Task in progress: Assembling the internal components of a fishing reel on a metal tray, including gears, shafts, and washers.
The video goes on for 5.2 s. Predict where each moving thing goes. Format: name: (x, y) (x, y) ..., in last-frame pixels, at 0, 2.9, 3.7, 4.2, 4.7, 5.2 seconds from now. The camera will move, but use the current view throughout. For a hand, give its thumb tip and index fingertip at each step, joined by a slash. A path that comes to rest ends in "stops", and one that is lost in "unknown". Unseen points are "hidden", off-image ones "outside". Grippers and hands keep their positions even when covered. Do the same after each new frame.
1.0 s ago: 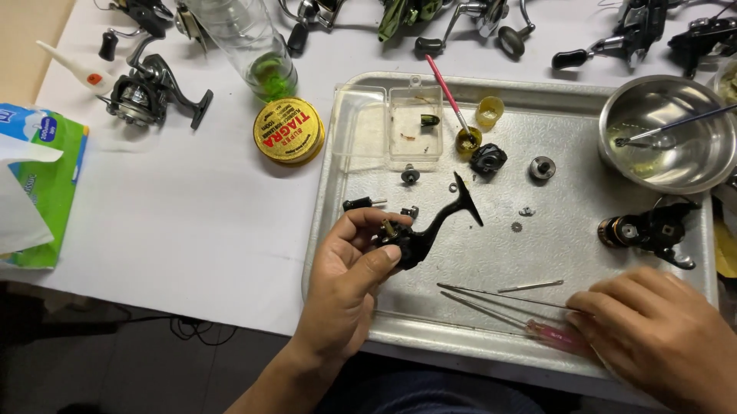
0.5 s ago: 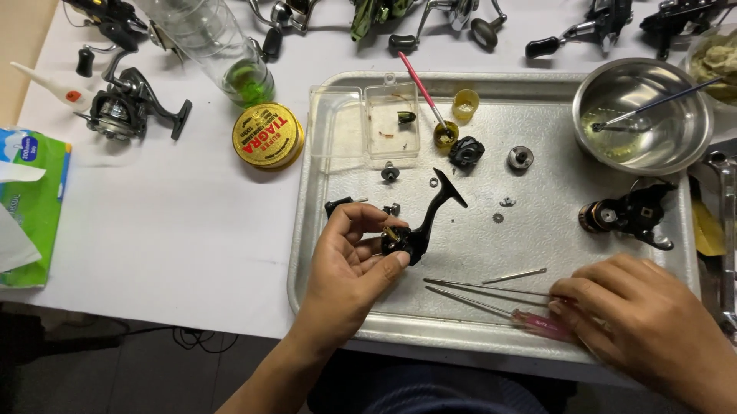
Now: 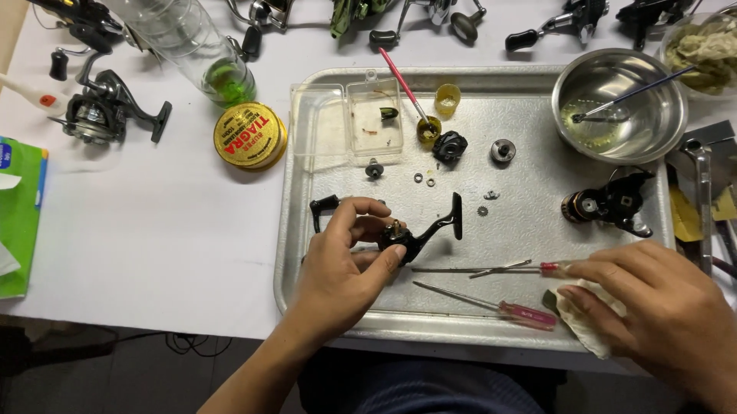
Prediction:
black fishing reel body: (410, 238) hidden (434, 260) stops
clean white tissue: (6, 236) (397, 252) (514, 327) (522, 333) (446, 301) (423, 274)
left hand: (403, 249)/(390, 219) (337, 309)/(346, 288) (520, 363)/(560, 326) (501, 377)/(533, 383) (423, 269)/(485, 243) (442, 289)/(474, 251)
right hand: (562, 289)/(571, 274) (572, 317)/(532, 216) (544, 339)/(543, 244) (570, 327)/(590, 348) (445, 359)/(437, 264) (469, 388)/(448, 273)

